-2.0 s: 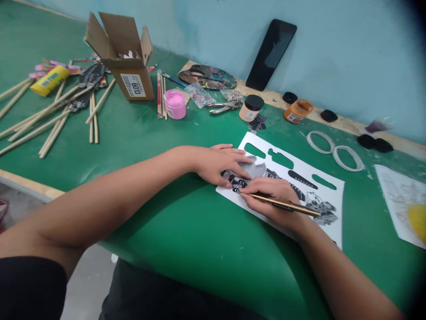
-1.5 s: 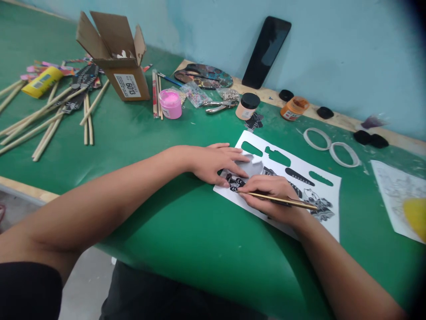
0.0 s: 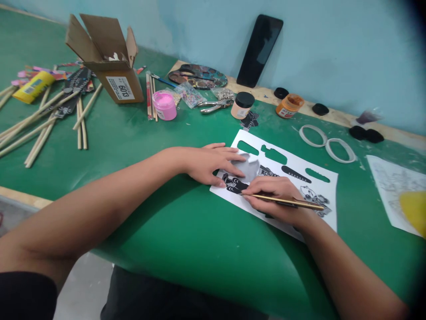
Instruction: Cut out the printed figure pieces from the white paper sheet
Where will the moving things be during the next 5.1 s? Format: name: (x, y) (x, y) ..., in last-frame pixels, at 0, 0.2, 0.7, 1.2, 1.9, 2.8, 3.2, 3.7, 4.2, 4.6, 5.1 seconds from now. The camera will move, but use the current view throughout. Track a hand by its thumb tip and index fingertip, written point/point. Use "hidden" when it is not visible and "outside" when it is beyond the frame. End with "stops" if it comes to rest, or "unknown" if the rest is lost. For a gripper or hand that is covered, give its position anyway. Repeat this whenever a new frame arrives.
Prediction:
yellow craft knife: (284, 200) (285, 201) (288, 201) (291, 201) (296, 202) (305, 194) (311, 196) (299, 190) (270, 185) stops
white printed paper sheet: (280, 183) (280, 183) (280, 183) (280, 183) (280, 183) (280, 183) (271, 202) (271, 219) (265, 218) stops
small black printed figure piece: (232, 182) (232, 182) (232, 182) (232, 182) (232, 182) (232, 182) (228, 169) (232, 173) stops
right hand: (247, 197)/(242, 199) (248, 197)/(243, 199) (251, 199)/(247, 200) (254, 199)/(249, 201) (258, 202)/(255, 204) (266, 195)/(266, 197) (271, 204)/(265, 201) (250, 189)/(252, 190) (235, 180)/(234, 184) stops

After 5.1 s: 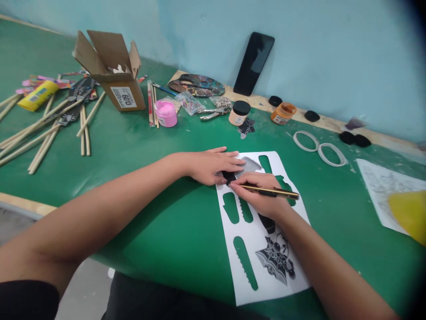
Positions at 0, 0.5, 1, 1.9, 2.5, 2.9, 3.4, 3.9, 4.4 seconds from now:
yellow craft knife: (265, 190) (267, 190) (264, 180) (266, 179) (268, 180) (268, 180) (272, 177) (269, 179) (268, 179)
right hand: (233, 185)/(231, 188) (234, 186)/(233, 189) (233, 186)/(231, 188) (237, 189)/(233, 190) (240, 190)/(236, 190) (240, 190)/(236, 189) (242, 183)/(240, 183) (240, 188)/(237, 188) (240, 189)/(236, 190)

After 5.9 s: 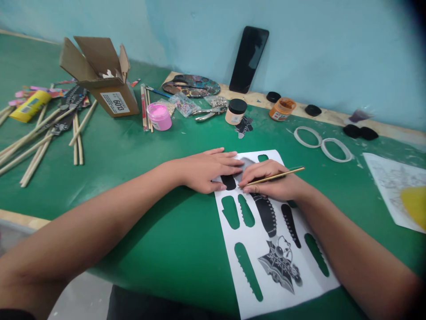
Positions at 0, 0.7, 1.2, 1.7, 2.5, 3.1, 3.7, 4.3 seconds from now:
yellow craft knife: (272, 177) (274, 177) (275, 174) (276, 180) (254, 176) (264, 171) (252, 184) (261, 179)
white printed paper sheet: (268, 225) (260, 231) (261, 226) (261, 226) (259, 225) (270, 228) (271, 229) (264, 223)
small black printed figure piece: (228, 180) (228, 180) (228, 180) (228, 180) (236, 158) (242, 157) (245, 163) (238, 158)
left hand: (225, 189)/(244, 171) (237, 205)/(246, 169) (237, 205)/(248, 169) (228, 188)/(229, 151) (233, 162)/(229, 136) (240, 157)/(227, 127) (245, 159)/(242, 171) (236, 160)/(232, 164)
right hand: (243, 192)/(240, 189) (244, 192)/(242, 190) (247, 189)/(245, 186) (246, 171)/(242, 163) (236, 172)/(249, 164) (252, 165)/(265, 164) (250, 172)/(258, 173) (250, 173)/(260, 171)

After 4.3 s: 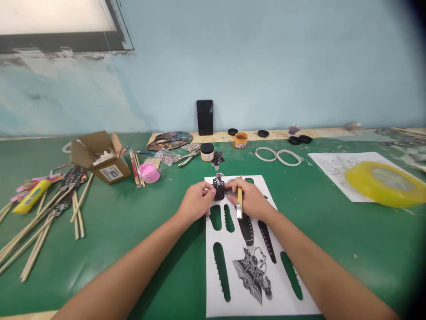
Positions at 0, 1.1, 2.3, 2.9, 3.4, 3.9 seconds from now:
yellow craft knife: (240, 200) (235, 201) (226, 204) (258, 189) (252, 192) hidden
white printed paper sheet: (249, 237) (248, 236) (247, 236) (249, 227) (250, 230) (249, 221)
left hand: (216, 191)/(215, 195) (220, 196)/(215, 199) (219, 198)/(216, 203) (217, 196)/(219, 190) (218, 206)/(224, 192) (213, 205)/(224, 197)
right hand: (231, 198)/(236, 194) (229, 199)/(230, 195) (230, 200)/(224, 177) (236, 180)/(229, 182) (229, 193)/(228, 195) unknown

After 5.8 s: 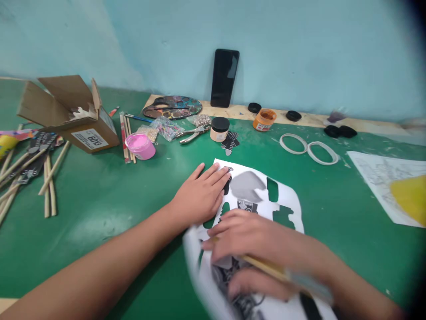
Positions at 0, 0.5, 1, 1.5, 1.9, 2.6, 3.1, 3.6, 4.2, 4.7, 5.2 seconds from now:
yellow craft knife: hidden outside (273, 186) (261, 184) (259, 185) (256, 185) (256, 183) (255, 181) (257, 178) (270, 181) (240, 192)
white printed paper sheet: (248, 231) (226, 242) (227, 237) stops
left hand: (222, 193)/(230, 176) (220, 190)/(236, 178) (219, 186)/(233, 178) (218, 182)/(228, 179) (219, 184)/(228, 178) (221, 185)/(230, 179) (220, 184)/(232, 181) (220, 184)/(231, 181) (219, 184)/(232, 182) (211, 181)/(224, 169) (210, 174)/(218, 166)

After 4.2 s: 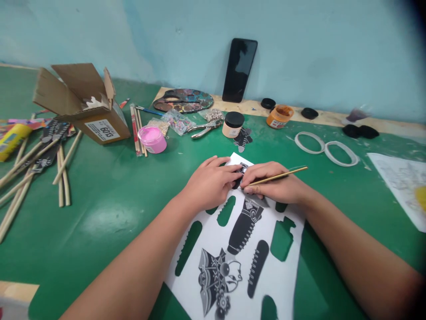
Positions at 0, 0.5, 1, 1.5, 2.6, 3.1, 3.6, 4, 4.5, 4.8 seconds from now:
yellow craft knife: (276, 177) (292, 181) (255, 191) (266, 187) (275, 182) (279, 188) (283, 191) (292, 188) stops
white printed paper sheet: (238, 234) (238, 234) (237, 237) (246, 232) (285, 253) stops
small black printed figure piece: (240, 175) (240, 175) (232, 175) (240, 172) (242, 164) (235, 161) (234, 159) (230, 160) stops
left hand: (232, 182)/(245, 180) (224, 178)/(238, 167) (224, 170)/(232, 163) (239, 186)/(234, 183) (242, 172)/(236, 183) (246, 173)/(234, 186) (250, 172)/(235, 184) (242, 168)/(232, 180) stops
right hand: (244, 190)/(242, 191) (256, 164)/(247, 161) (238, 184)/(249, 185) (246, 178)/(262, 180) (250, 173)/(272, 164) (249, 172)/(270, 172) (250, 175)/(271, 172) (256, 173)/(274, 171) stops

